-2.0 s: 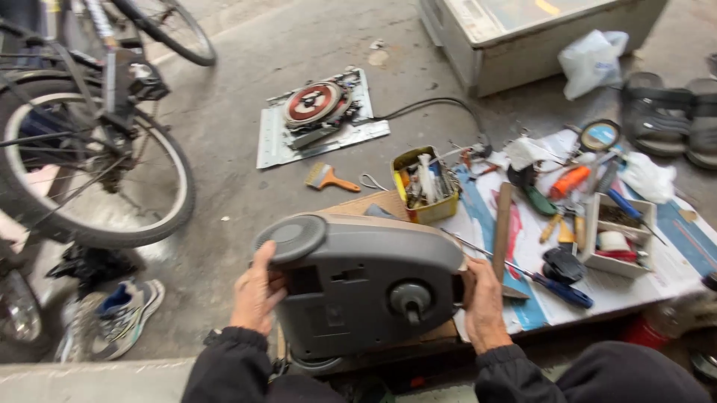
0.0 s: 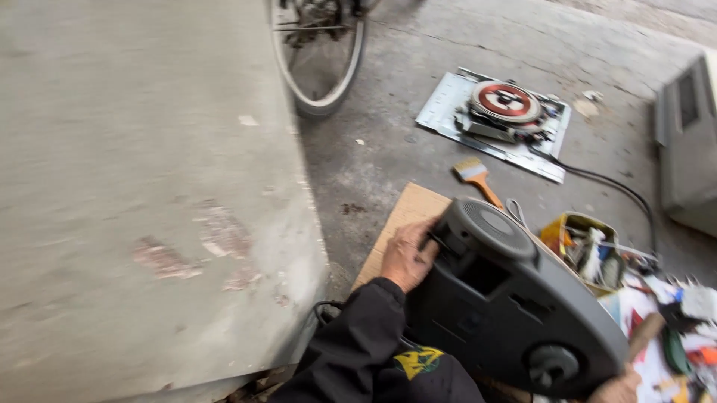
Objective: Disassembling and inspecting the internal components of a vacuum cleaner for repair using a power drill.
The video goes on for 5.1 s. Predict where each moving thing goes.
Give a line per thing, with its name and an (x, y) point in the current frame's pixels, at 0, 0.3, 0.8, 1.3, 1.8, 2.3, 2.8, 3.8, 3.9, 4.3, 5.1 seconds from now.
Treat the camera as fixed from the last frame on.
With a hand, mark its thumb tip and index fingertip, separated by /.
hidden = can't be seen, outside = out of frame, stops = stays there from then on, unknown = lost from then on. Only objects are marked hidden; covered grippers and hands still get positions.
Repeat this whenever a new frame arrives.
grey and beige canister vacuum cleaner: (515, 305) (510, 305) (531, 318) (527, 308) (524, 308) (528, 310) (531, 310) (531, 307) (531, 307) (529, 309) (525, 309)
black power cord: (431, 237) (480, 241) (607, 296) (656, 282) (577, 243) (496, 215) (659, 261) (687, 281) (703, 282) outside (673, 286)
left hand: (433, 243)/(437, 218) (432, 236)/(435, 218) (463, 258)/(457, 252) (461, 242)/(452, 236) (413, 213)/(405, 212) (357, 187)/(347, 187) (446, 221)/(439, 215) (454, 242)/(447, 236) (467, 241)/(461, 235) (474, 235)/(471, 232) (480, 259)/(477, 255)
right hand: (583, 370)/(623, 357) (630, 356)/(610, 357) (618, 311)/(619, 298) (624, 289)/(614, 283) (622, 289)/(613, 282) (624, 289)/(613, 281) (629, 290)/(616, 283) (627, 290)/(614, 282) (626, 291)/(613, 283) (623, 292)/(612, 283) (618, 291)/(610, 282)

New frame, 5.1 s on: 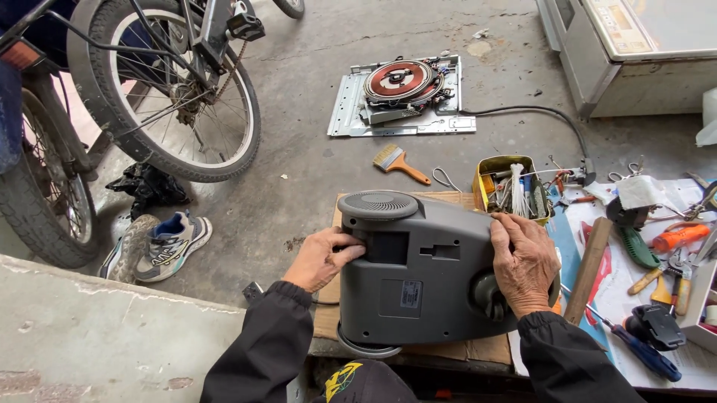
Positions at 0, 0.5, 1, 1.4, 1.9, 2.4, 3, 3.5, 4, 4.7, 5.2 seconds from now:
grey and beige canister vacuum cleaner: (432, 273) (433, 272) (431, 271) (433, 272) (429, 271) (437, 252) (429, 252) (435, 256) (438, 243) (448, 243) (444, 240)
black power cord: (351, 246) (346, 245) (340, 252) (350, 246) (340, 267) stops
left hand: (365, 248)/(366, 245) (357, 247)/(355, 243) (332, 256)/(332, 247) (355, 252)/(352, 248) (364, 259)/(337, 227) (379, 233)/(337, 211) (440, 287)/(434, 235) (406, 260)/(411, 229) (428, 256)/(425, 221) (448, 254)/(427, 210) (437, 246)/(419, 203)
right hand: (497, 223)/(495, 215) (498, 222)/(495, 217) (497, 222)/(495, 216) (497, 221)/(494, 215) (502, 218)/(493, 213) (550, 243)/(539, 240) (544, 292)/(544, 287) (550, 295)/(543, 290) (533, 318)/(534, 316) (527, 316)/(527, 315) (540, 315)/(526, 310)

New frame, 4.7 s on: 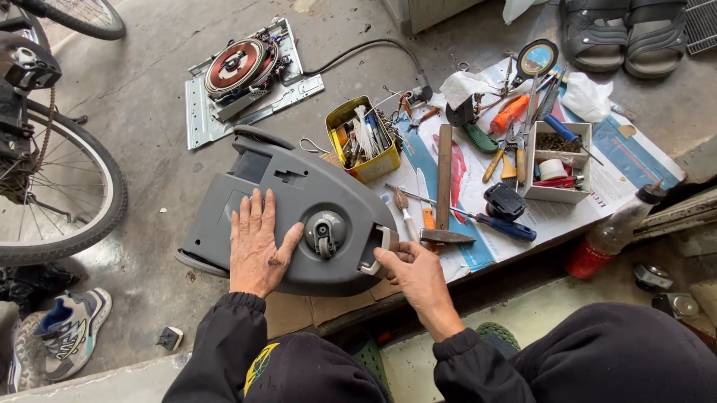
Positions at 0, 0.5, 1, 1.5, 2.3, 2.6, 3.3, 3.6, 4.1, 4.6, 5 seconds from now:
grey and beige canister vacuum cleaner: (291, 218) (285, 218) (281, 221) (264, 226) (174, 205) (171, 210) (159, 206) (158, 198) (166, 189) (175, 180) (174, 180)
left hand: (302, 227)/(271, 194) (287, 225)/(259, 192) (295, 224)/(267, 190) (266, 226)/(244, 192) (222, 259)/(160, 204) (208, 227)/(141, 167) (172, 226)/(117, 169) (161, 215)/(113, 165) (156, 212)/(107, 162) (168, 195)/(109, 158) (165, 198)/(110, 159)
right hand: (372, 254)/(388, 249) (382, 248)/(381, 246) (379, 249)/(377, 249) (343, 264)/(354, 258) (199, 243)/(183, 231) (212, 197)/(205, 149) (195, 188)/(190, 142) (192, 185)/(196, 138) (204, 177)/(210, 134) (201, 185)/(217, 137) (200, 186)/(220, 140)

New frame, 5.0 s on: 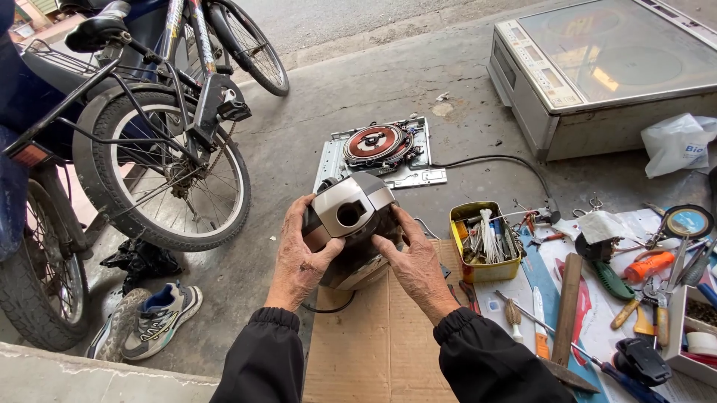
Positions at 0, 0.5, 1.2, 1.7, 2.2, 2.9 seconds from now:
right hand: (371, 242)/(391, 209) (372, 240)/(391, 208) (373, 238)/(391, 209) (374, 238)/(392, 209) (368, 241)/(388, 209) (386, 236)/(393, 214)

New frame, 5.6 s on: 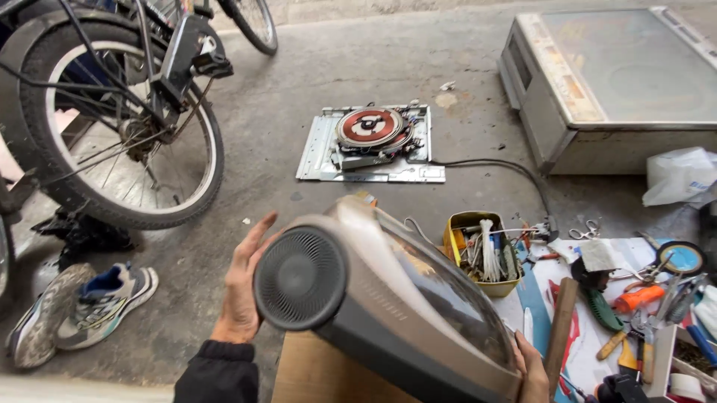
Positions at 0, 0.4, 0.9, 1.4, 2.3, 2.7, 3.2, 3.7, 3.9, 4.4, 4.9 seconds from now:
grey and beige canister vacuum cleaner: (387, 308) (377, 317) (357, 365) (369, 335) (379, 349) (370, 348) (370, 348) (370, 348) (370, 348) (370, 348) (380, 349)
smoky transparent vacuum lid: (448, 297) (448, 297) (448, 297) (448, 297) (448, 297) (448, 297) (383, 382) (287, 258) stops
left hand: (255, 234)/(282, 216) (251, 294)/(259, 286) (235, 359)/(243, 354) (258, 317)/(273, 312) outside/(327, 343) outside/(328, 351) (363, 391)/(312, 342) (284, 359)/(252, 321) outside/(313, 400) (372, 364)/(386, 325) (362, 358)/(373, 325)
right hand: (526, 328)/(515, 323) (509, 333)/(482, 330) (475, 355)/(458, 358) (509, 364)/(474, 349) outside outside/(482, 401) (475, 371)/(442, 351) (472, 400)/(461, 384) (451, 386)/(464, 392) (462, 395)/(485, 377) (464, 392)/(484, 377)

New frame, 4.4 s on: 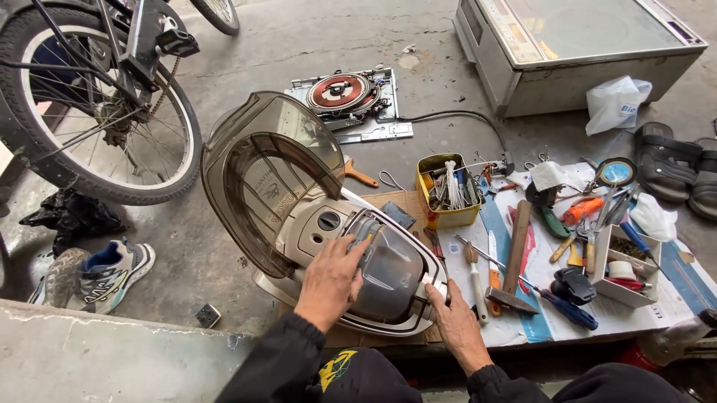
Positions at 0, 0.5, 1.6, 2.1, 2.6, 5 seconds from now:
grey and beige canister vacuum cleaner: (350, 266) (359, 261) (373, 262) (420, 189) (420, 189) hidden
translucent dust container: (383, 269) (379, 273) (413, 122) (381, 131) (396, 124) (374, 156)
left hand: (355, 277)/(363, 243) (347, 278)/(353, 250) (397, 94)/(369, 91) (378, 115)/(358, 123) (422, 117)/(397, 99) unknown

